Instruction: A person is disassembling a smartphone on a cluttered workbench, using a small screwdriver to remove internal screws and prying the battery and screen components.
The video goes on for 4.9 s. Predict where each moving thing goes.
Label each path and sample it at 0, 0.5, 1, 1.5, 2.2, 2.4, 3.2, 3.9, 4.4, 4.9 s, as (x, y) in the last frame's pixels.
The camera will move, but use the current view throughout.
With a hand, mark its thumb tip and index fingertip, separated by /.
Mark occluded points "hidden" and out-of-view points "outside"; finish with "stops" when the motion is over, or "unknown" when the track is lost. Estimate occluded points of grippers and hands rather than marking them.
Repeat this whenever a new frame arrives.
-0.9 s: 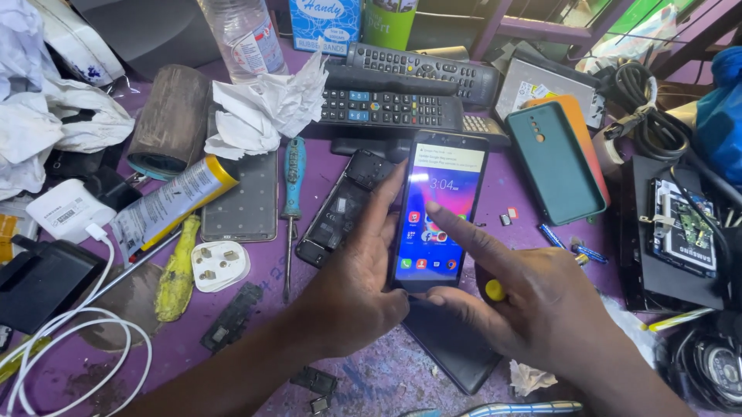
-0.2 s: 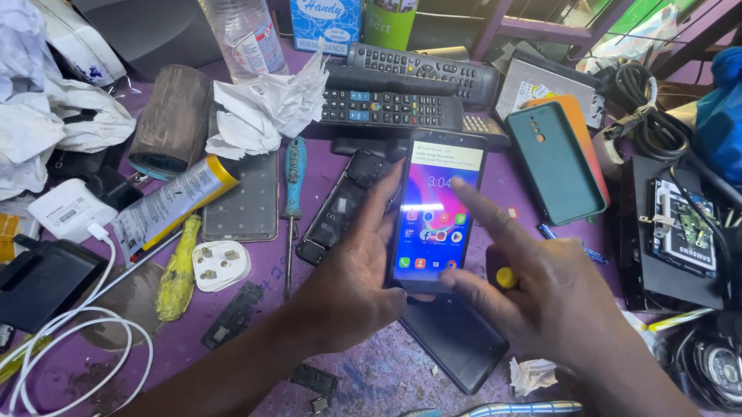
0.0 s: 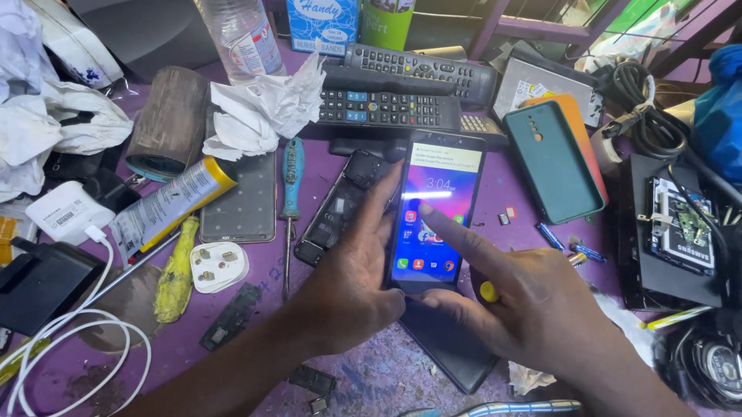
smartphone with red battery: (435, 213) (436, 214) (426, 207) (390, 200) (363, 197) (349, 204) (371, 226) (327, 194) (351, 218) (424, 326)
dark phone back cover: (452, 342) (452, 342) (452, 342) (452, 342) (452, 342) (452, 342) (478, 341) (476, 342) (467, 346) (480, 365)
small yellow-capped screwdriver: (489, 291) (492, 292) (522, 291) (516, 304) (510, 316) (509, 318) (528, 335) (545, 349) (560, 349) (568, 238)
left hand: (418, 300)/(405, 161) (418, 301)/(404, 163) (417, 291)/(395, 156) (408, 257)/(373, 154) (379, 242)/(375, 188) (328, 229)/(389, 179) (346, 259)/(432, 188) (313, 188)/(383, 151) (352, 189)/(390, 198) (419, 341)/(418, 263)
right hand: (432, 308)/(437, 215) (436, 309)/(438, 217) (467, 288)/(450, 237) outside/(519, 377) (470, 337)/(466, 309) (485, 328)/(485, 320) (490, 355)/(470, 326) (500, 363)/(478, 307) (516, 359)/(495, 310) (533, 244)/(504, 215)

